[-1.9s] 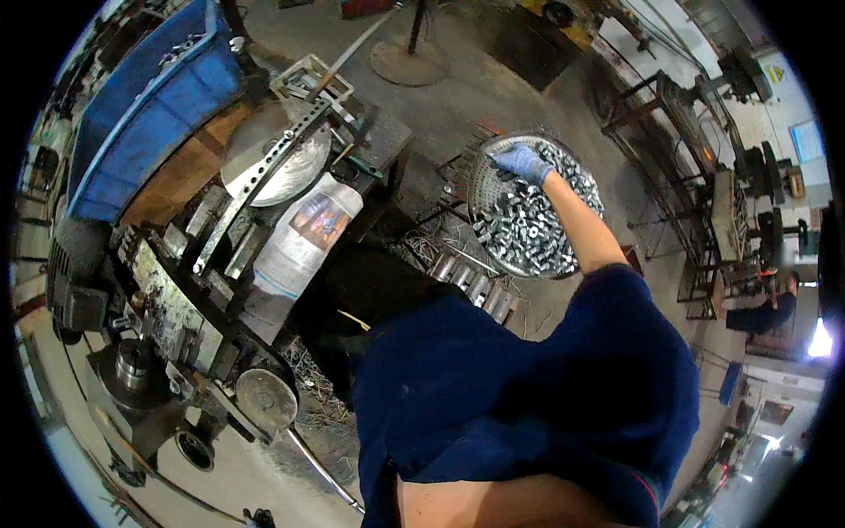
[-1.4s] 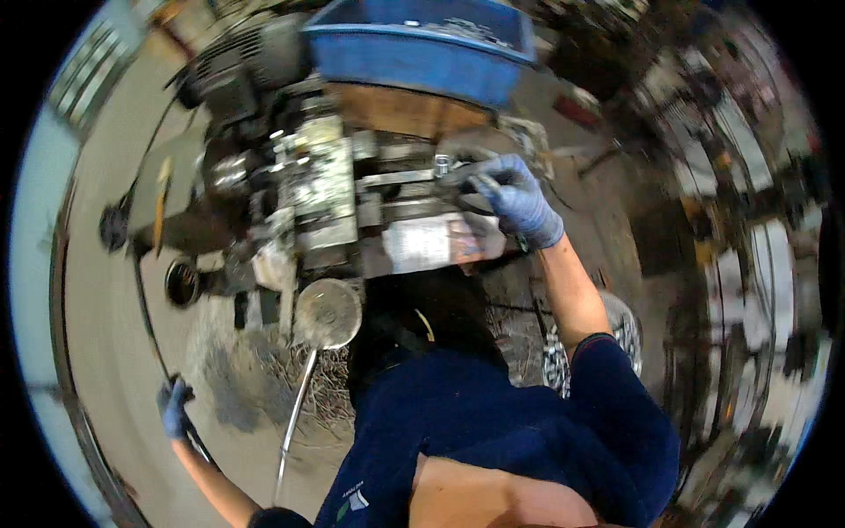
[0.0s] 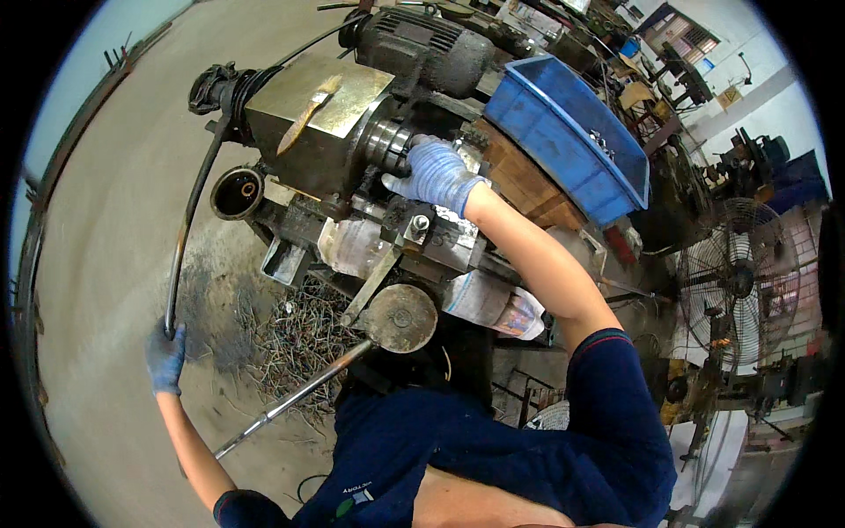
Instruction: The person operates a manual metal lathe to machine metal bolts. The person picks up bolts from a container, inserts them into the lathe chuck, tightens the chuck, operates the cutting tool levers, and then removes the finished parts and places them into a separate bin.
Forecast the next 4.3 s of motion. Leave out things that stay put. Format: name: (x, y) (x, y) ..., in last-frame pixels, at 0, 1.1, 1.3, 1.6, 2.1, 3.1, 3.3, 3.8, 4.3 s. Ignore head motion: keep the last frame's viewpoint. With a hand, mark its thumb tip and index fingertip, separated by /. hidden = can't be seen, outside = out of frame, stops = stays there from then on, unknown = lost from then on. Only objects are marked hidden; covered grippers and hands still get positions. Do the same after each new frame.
long curved chuck lever: (178, 257) (139, 227) (148, 213) (170, 245) stops
cross-slide lever with small disc: (323, 378) (323, 378) (323, 378) (323, 378) (323, 378) (328, 360) (320, 361) (324, 367) (324, 370)
carriage feed lever with large disc: (618, 286) (618, 286) (618, 286) (618, 286) (618, 284) (587, 347) (586, 346) (606, 283) (619, 284)
lathe carriage with tool post: (446, 231) (446, 231) (446, 231) (446, 231) (446, 231) (469, 199) (461, 199) (454, 200) (444, 195)
left hand: (179, 325)/(170, 322) (117, 280)/(114, 271) (128, 262)/(123, 254) (252, 259)/(247, 253) (256, 272)/(252, 261) (314, 376)/(314, 361) (305, 375)/(306, 361) (314, 380)/(301, 374) (274, 256)/(260, 249)
right hand: (386, 184)/(419, 168) (374, 123)/(390, 134) (385, 126)/(412, 126) (533, 182)/(540, 183) (607, 283)/(621, 270) (583, 353)/(589, 364) (584, 353)/(592, 359) (599, 282)/(619, 272) (562, 339)/(572, 341)

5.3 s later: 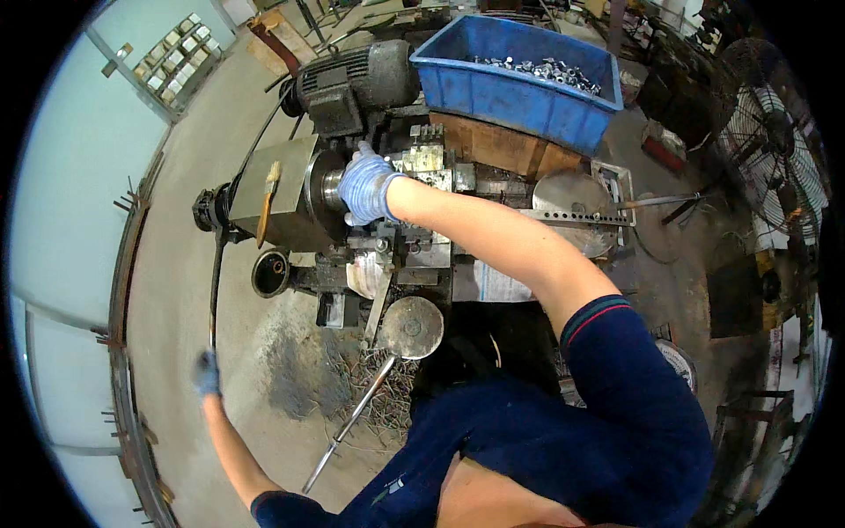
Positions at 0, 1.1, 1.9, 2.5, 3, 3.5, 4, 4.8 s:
long curved chuck lever: (214, 330) (239, 302) (245, 259) (238, 309) (239, 330) (238, 333) (210, 333) (218, 340)
metal bolt: hidden hidden hidden (672, 337) (373, 183) hidden hidden (372, 188)
left hand: (217, 344)/(210, 348) (249, 339)/(249, 337) (249, 332)/(250, 333) (246, 337)/(248, 338) (259, 370)/(255, 365) (262, 379)/(257, 376) (210, 364)/(206, 361) (319, 307)/(316, 303)
right hand: (357, 219)/(364, 190) (544, 104)/(561, 71) (644, 384)/(658, 386) (666, 332)/(667, 335) (377, 226)/(381, 189) (341, 206)/(367, 184) (334, 193)/(364, 181) (628, 200)/(639, 198)

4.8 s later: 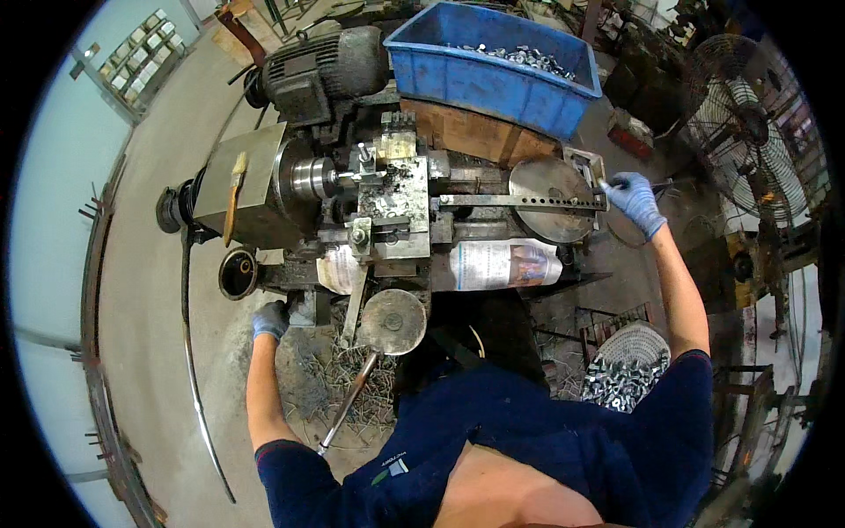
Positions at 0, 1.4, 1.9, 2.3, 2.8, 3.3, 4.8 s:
long curved chuck lever: (189, 354) (189, 354) (189, 354) (189, 354) (189, 354) (192, 350) (207, 273)
carriage feed lever with large disc: (631, 190) (624, 258) (624, 184) stops
left hand: (286, 308)/(282, 305) (355, 397)/(349, 387) (339, 366)/(339, 363) (304, 301)/(291, 300) (294, 311)/(286, 312) (206, 371)/(202, 383) (214, 353)/(218, 347)
right hand: (601, 185)/(611, 182) (623, 263)/(635, 264) (600, 203)/(616, 180) (590, 268)/(602, 263) (534, 194)/(542, 180) (324, 217)/(320, 189) (619, 356)/(629, 362)

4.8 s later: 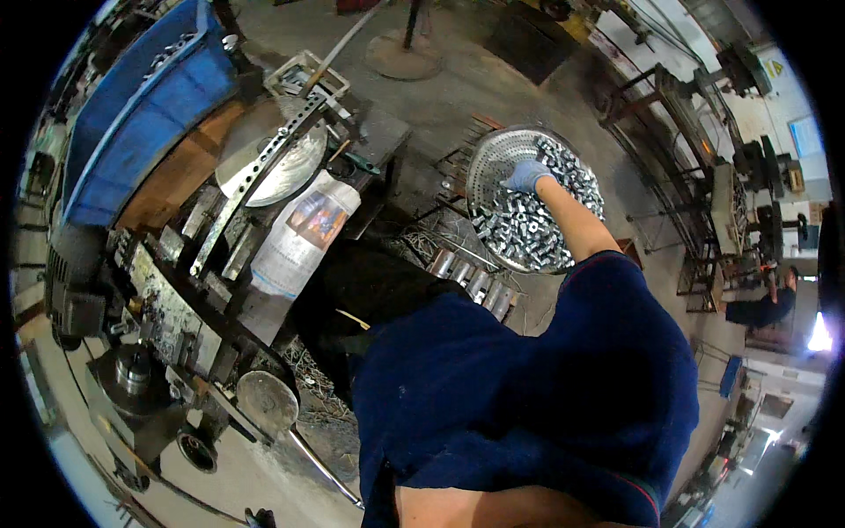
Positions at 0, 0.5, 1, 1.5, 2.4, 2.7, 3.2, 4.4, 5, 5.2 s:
long curved chuck lever: (178, 491) (224, 517) (230, 520) (239, 523) outside stops
carriage feed lever with large disc: (337, 50) (337, 50) (337, 50) (337, 50) (337, 50) (337, 50) (350, 47) (386, 75) (345, 49) (345, 49)
lathe carriage with tool post: (168, 301) (168, 301) (168, 301) (168, 301) (168, 301) (168, 301) (168, 301) (165, 324) (177, 310) (177, 310)
metal bolt: hidden (491, 107) (130, 364) (134, 356) (139, 345) stops
left hand: (248, 514)/(246, 506) (250, 510)/(251, 505) (270, 512)/(267, 509) (288, 515)/(286, 519) (233, 498)/(228, 497) (252, 421)/(247, 421) (273, 459)/(265, 455) (339, 441)/(333, 437) (254, 434)/(242, 435) (249, 408)/(250, 416)
right hand: (502, 182)/(519, 176) (500, 102)/(495, 110) (166, 375)/(144, 345) (152, 378)/(124, 341) (114, 369)/(110, 334) (219, 161)/(232, 137) (363, 61)/(356, 33) (390, 77)/(391, 57) (379, 134)/(385, 109) (391, 151)/(401, 137)

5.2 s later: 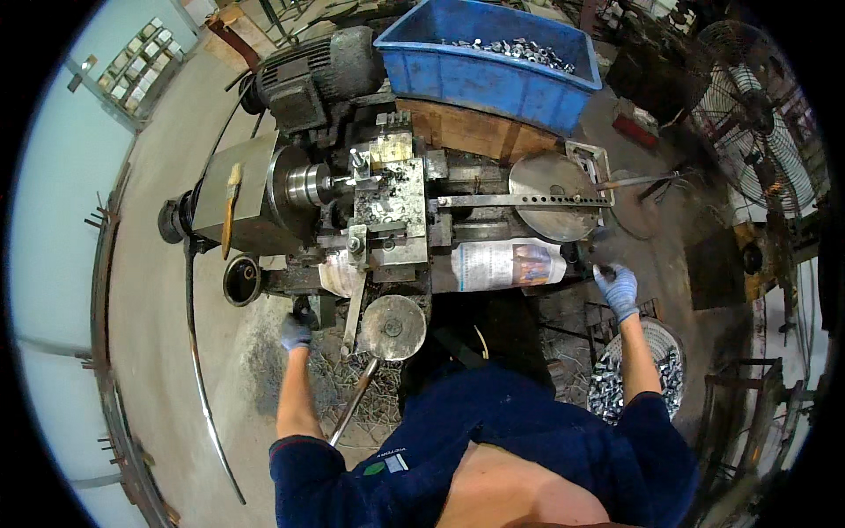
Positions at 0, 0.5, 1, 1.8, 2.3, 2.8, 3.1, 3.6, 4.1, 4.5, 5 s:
long curved chuck lever: (195, 363) (195, 363) (205, 360) (202, 326) (201, 279) (196, 285) (192, 282) (213, 400) (213, 400) (213, 400) (212, 373)
small black switch handle: (301, 310) (288, 328) hidden hidden hidden hidden hidden hidden hidden hidden hidden
metal bolt: hidden hidden hidden hidden hidden hidden hidden (623, 265) (409, 247) (341, 248) hidden
left hand: (305, 312)/(295, 316) (290, 320)/(283, 321) (221, 385)/(211, 389) (220, 363)/(220, 362) (231, 342)/(232, 341) (227, 338)/(229, 337) (225, 341)/(226, 340) (232, 322)/(226, 304) (406, 256)/(425, 256) (320, 278)/(326, 275) (227, 405)/(218, 398)
right hand: (595, 267)/(605, 263) (537, 181)/(546, 169) (319, 228)/(317, 199) (554, 97)/(571, 70) (631, 353)/(637, 361) (621, 352)/(627, 354) (622, 344)/(628, 349) (638, 272)/(628, 271) (430, 307)/(424, 283) (346, 265)/(355, 234) (305, 219)/(326, 193)

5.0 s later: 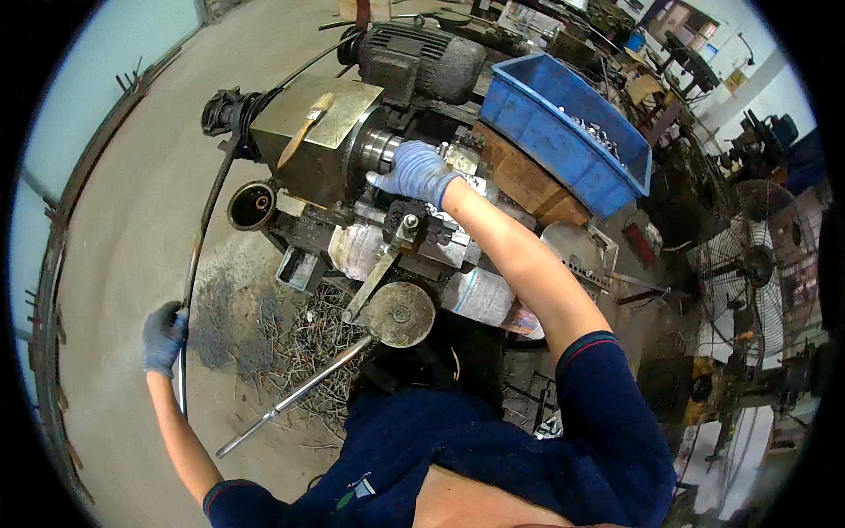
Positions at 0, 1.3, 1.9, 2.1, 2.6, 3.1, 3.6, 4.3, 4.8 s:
long curved chuck lever: (193, 271) (182, 256) (182, 256) (182, 256) (182, 256) (182, 256) (182, 256) (182, 256) (192, 257)
cross-slide lever with small disc: (319, 376) (319, 376) (319, 376) (331, 364) (322, 357) (321, 363) (319, 372) stops
carriage feed lever with large disc: (636, 281) (636, 281) (623, 294) (620, 323) (608, 344) (629, 276) (642, 274) stops
lathe carriage with tool post: (442, 231) (442, 231) (432, 204) (446, 201) (457, 199) (480, 201) (469, 211) stops
small black switch handle: hidden (275, 259) (297, 259) (297, 259) (297, 259) (297, 259) (281, 260) hidden hidden
left hand: (187, 311)/(179, 301) (281, 267)/(279, 261) (298, 340)/(296, 325) (335, 373)/(327, 361) (327, 370)/(319, 358) (333, 371)/(326, 364) (289, 262)/(277, 251) (272, 269)/(271, 270) (191, 284)/(177, 291)
right hand: (370, 177)/(397, 166) (584, 252)/(594, 255) (625, 302)/(639, 296) (614, 329)/(625, 330) (596, 354)/(607, 358) (622, 277)/(640, 271) (578, 333)/(594, 327) (530, 219)/(540, 209) (380, 194)/(395, 172)

